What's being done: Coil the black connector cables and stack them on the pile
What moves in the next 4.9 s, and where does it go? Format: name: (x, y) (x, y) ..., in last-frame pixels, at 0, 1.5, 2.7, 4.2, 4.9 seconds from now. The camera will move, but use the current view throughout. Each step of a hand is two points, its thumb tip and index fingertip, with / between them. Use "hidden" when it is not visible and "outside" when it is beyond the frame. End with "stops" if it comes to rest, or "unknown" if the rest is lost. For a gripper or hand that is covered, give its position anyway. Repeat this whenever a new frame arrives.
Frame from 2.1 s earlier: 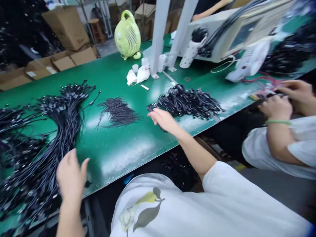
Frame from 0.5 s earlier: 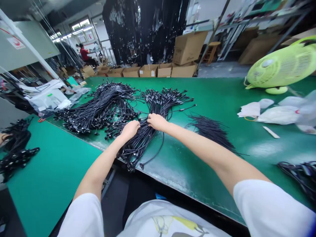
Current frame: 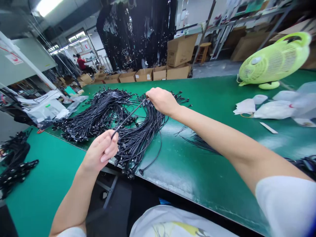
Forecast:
black connector cable: (130, 115) (169, 136) (190, 168) (216, 194) (215, 190)
left hand: (112, 133)/(115, 140) (145, 142)/(151, 140) (198, 187)/(196, 188) (220, 201)/(213, 199) (214, 189)/(212, 198)
right hand: (148, 98)/(146, 98) (223, 172)/(210, 168) (194, 163)/(187, 158) (211, 163)/(207, 169) (223, 171)/(217, 179)

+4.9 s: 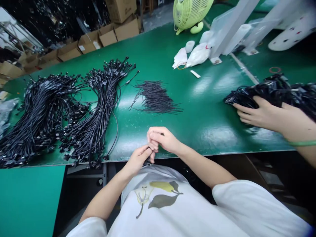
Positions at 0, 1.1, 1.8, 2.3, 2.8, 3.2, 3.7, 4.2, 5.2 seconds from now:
black connector cable: (151, 149) (145, 134) (140, 149) (143, 147) (116, 156) (119, 155) (120, 160) (122, 167) (108, 162)
thin black twist tie: hidden hidden (178, 109) (157, 136) (145, 137) (140, 140) hidden hidden (136, 137)
left hand: (152, 147)/(155, 152) (145, 138)/(146, 142) (145, 139)/(149, 141) (150, 137)/(153, 131) (137, 138)/(135, 126) (135, 140)/(141, 135) (139, 141)/(142, 143) (143, 142)/(142, 145) (129, 134)/(146, 140)
right hand: (149, 133)/(150, 140) (177, 107)/(173, 107) (183, 107)/(184, 108) (156, 137)/(154, 139) (146, 137)/(145, 140) (140, 140)/(139, 144) (140, 145)/(136, 142) (143, 142)/(145, 142) (139, 136)/(141, 139)

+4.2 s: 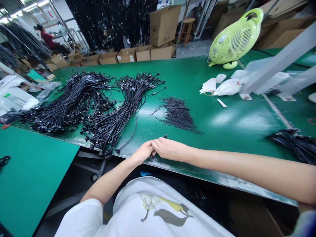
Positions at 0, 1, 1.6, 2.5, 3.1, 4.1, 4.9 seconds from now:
black connector cable: (154, 151) (154, 140) (157, 136) (179, 136) (183, 143) (245, 133) (245, 133)
black connector cable: hidden hidden hidden hidden hidden (161, 138) (121, 92)
thin black twist tie: hidden (155, 140) (154, 141) (164, 143) hidden hidden hidden
left hand: (159, 146)/(157, 149) (150, 134)/(162, 145) (159, 146)/(160, 139) (169, 148)/(168, 148) (165, 147)/(165, 148) (140, 165)/(151, 151) (76, 140)/(75, 143)
right hand: (159, 147)/(160, 148) (159, 139)/(159, 143) (158, 140)/(159, 146) (167, 128)/(167, 128) (180, 136)/(179, 134) (133, 119)/(130, 114) unknown

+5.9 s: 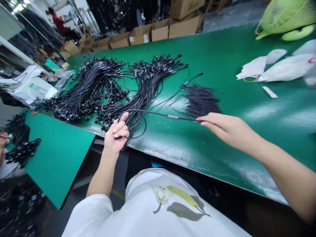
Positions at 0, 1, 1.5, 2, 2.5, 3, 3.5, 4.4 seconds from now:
black connector cable: (146, 112) (165, 132) (165, 122) (174, 142) (175, 147) (176, 148) (178, 153) (185, 135)
left hand: (117, 119)/(122, 115) (165, 142)/(168, 145) (159, 130)/(162, 139) (173, 149)/(167, 157) (175, 142)/(181, 154) (174, 149)/(169, 152) (183, 151)/(176, 159) (185, 137)/(186, 141)
right hand: (202, 122)/(195, 120) (172, 136)/(169, 134) (176, 119)/(172, 128) (173, 125)/(169, 128) (179, 120)/(177, 125) (176, 153)/(179, 151) (182, 155)/(183, 155) (241, 130)/(243, 129)

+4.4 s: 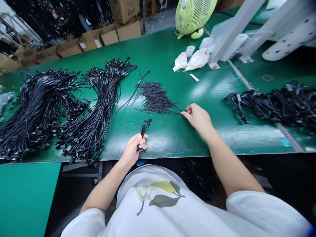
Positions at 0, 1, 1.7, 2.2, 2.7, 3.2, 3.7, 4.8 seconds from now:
black connector cable: (144, 132) (146, 134) (134, 151) (136, 139) (139, 130) (139, 136) (139, 138) (155, 137)
thin black twist tie: (175, 113) (146, 139) (142, 138) (140, 137) (143, 131) (142, 136) (142, 139) (154, 139)
left hand: (144, 134)/(147, 137) (145, 139)/(148, 132) (142, 141)/(142, 147) (140, 136)/(143, 135) (137, 134)/(147, 144) (143, 139)/(142, 142) (142, 141)/(148, 132) (153, 141)/(154, 146)
right hand: (185, 113)/(186, 112) (149, 142)/(148, 142) (143, 142)/(142, 141) (142, 136)/(146, 138) (143, 129)/(147, 135) (143, 133)/(147, 139) (140, 140)/(150, 143) (153, 122)/(153, 120)

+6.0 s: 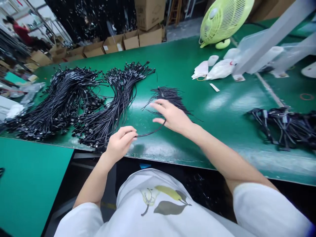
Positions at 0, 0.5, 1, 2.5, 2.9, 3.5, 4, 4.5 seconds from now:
black connector cable: (151, 133) (155, 96) (133, 89) (146, 133) (148, 134) (147, 130) (145, 134) (136, 124)
left hand: (130, 134)/(133, 133) (106, 124)/(109, 123) (99, 118)/(101, 121) (139, 137)/(143, 142) (137, 133)/(143, 139) (137, 131)/(144, 135) (134, 127)/(140, 133) (125, 124)/(131, 123)
right hand: (157, 116)/(155, 105) (173, 30)/(178, 31) unknown

